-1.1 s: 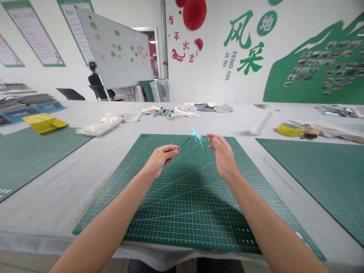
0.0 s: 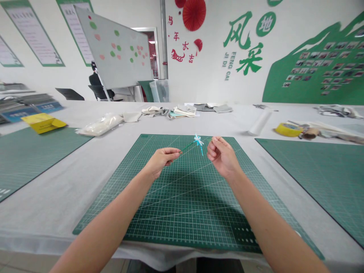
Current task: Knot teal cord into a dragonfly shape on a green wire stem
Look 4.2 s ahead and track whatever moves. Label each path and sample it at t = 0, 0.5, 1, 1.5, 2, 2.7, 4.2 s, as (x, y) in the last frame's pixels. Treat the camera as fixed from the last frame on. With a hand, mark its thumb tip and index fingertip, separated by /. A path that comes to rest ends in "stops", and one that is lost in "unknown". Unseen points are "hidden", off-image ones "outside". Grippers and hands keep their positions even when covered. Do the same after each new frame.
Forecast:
teal cord dragonfly on green wire stem: (197, 141) (199, 145) (201, 147) (200, 146) (201, 149) (194, 134) (201, 150)
right hand: (213, 139)/(214, 143) (217, 138)/(218, 141) (214, 138)/(217, 141) (218, 136)/(219, 141) (219, 136)/(220, 139) (235, 143)/(237, 145) (188, 160)/(186, 163)

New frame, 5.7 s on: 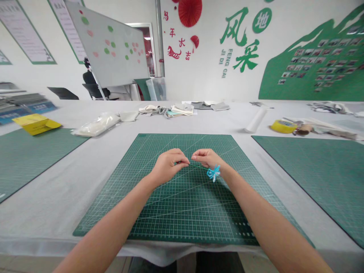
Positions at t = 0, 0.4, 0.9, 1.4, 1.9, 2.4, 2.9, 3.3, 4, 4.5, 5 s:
teal cord dragonfly on green wire stem: (213, 173) (199, 143) (197, 144) (200, 147) (206, 171) (215, 176) (197, 141) (197, 146) (205, 175) (209, 154) (198, 142)
left hand: (187, 163)/(190, 166) (177, 151)/(178, 151) (175, 152)/(177, 153) (178, 154)/(180, 155) (185, 162)/(188, 166) (189, 165)/(191, 168) (176, 150)/(176, 151) (175, 152)/(177, 153) (185, 164)/(188, 168) (183, 157)/(185, 158) (175, 151)/(176, 151)
right hand: (192, 157)/(193, 159) (184, 162)/(182, 163) (183, 165)/(177, 168) (192, 155)/(187, 154) (196, 151)/(191, 152) (195, 154)/(193, 155) (183, 163)/(181, 167) (184, 164)/(179, 167) (195, 153)/(191, 154) (185, 160)/(184, 163) (181, 165)/(179, 169)

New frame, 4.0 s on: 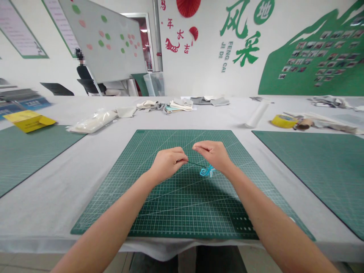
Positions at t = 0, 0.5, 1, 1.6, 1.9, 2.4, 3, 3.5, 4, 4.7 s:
teal cord dragonfly on green wire stem: (206, 171) (210, 149) (199, 137) (201, 143) (199, 162) (211, 176) (203, 136) (193, 129) (198, 134) (199, 135)
left hand: (186, 160)/(188, 164) (184, 152)/(185, 153) (175, 146)/(176, 147) (177, 149)/(180, 151) (182, 154)/(184, 155) (187, 162)/(190, 166) (181, 147)/(182, 147) (176, 145)/(175, 143) (181, 149)/(181, 147) (182, 151)/(182, 148)
right hand: (195, 147)/(192, 149) (185, 155)/(184, 159) (182, 161)/(179, 165) (189, 154)/(183, 156) (193, 150)/(188, 151) (196, 149)/(194, 151) (190, 154)/(189, 158) (220, 142)/(219, 145) (181, 155)/(177, 146) (185, 154)/(183, 158)

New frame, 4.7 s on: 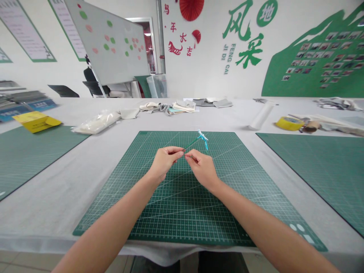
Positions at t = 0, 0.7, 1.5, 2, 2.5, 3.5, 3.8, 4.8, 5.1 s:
teal cord dragonfly on green wire stem: (202, 137) (205, 147) (205, 170) (223, 180) (201, 135) (208, 171) (217, 184) (196, 135) (200, 143)
left hand: (185, 154)/(185, 151) (181, 154)/(183, 156) (185, 160)/(188, 163) (194, 165)/(196, 168) (178, 146)/(179, 147) (186, 160)/(189, 162) (192, 168)/(195, 172) (174, 145)/(175, 145) (176, 149)/(179, 151)
right hand: (188, 157)/(186, 161) (193, 155)/(191, 159) (198, 150)/(195, 151) (202, 147)/(201, 149) (191, 164)/(190, 169) (201, 150)/(196, 152) (203, 145)/(202, 148) (189, 167)/(188, 173) (190, 166)/(189, 171)

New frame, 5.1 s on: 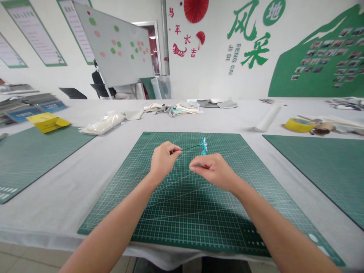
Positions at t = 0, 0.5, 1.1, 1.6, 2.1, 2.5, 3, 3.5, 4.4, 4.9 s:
teal cord dragonfly on green wire stem: (204, 145) (211, 175) (225, 174) (205, 136) (206, 144) (210, 174) (228, 186) (207, 137) (211, 152) (223, 188)
left hand: (179, 151)/(182, 152) (189, 164)/(192, 166) (194, 164)/(196, 166) (181, 148)/(182, 147) (181, 151)/(183, 152) (189, 161)/(191, 163) (197, 170)/(200, 172) (182, 148)/(182, 148) (185, 157)/(188, 159) (196, 169)/(199, 173)
right hand: (193, 168)/(192, 174) (202, 153)/(200, 158) (202, 152)/(203, 154) (193, 164)/(193, 168) (190, 167)/(190, 174) (199, 155)/(197, 160) (203, 150)/(202, 152) (194, 161)/(195, 165) (192, 163)/(190, 167) (204, 149)/(203, 152)

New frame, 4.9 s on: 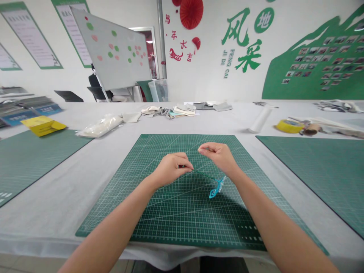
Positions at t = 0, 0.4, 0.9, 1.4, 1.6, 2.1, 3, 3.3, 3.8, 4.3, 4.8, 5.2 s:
teal cord dragonfly on green wire stem: (218, 187) (214, 151) (211, 148) (205, 143) (204, 142) (203, 140) (207, 175) (218, 188) (215, 154) (192, 134) (201, 148) (212, 181)
left hand: (192, 169)/(195, 173) (187, 157)/(189, 153) (185, 156)/(188, 154) (184, 155)/(186, 153) (185, 156)/(187, 154) (186, 155)/(186, 155) (185, 162)/(188, 164) (193, 172)/(195, 176) (187, 157)/(189, 158) (174, 148)/(175, 148) (178, 153)/(181, 154) (189, 167)/(192, 171)
right hand: (200, 150)/(199, 152) (193, 160)/(194, 160) (214, 151)/(215, 153) (196, 159)/(190, 146) (183, 165)/(181, 157) (187, 158)/(186, 164) (198, 153)/(194, 154) (199, 152)/(201, 153) (194, 156)/(196, 159) (187, 164)/(185, 170) (188, 163)/(185, 168) (200, 150)/(197, 153)

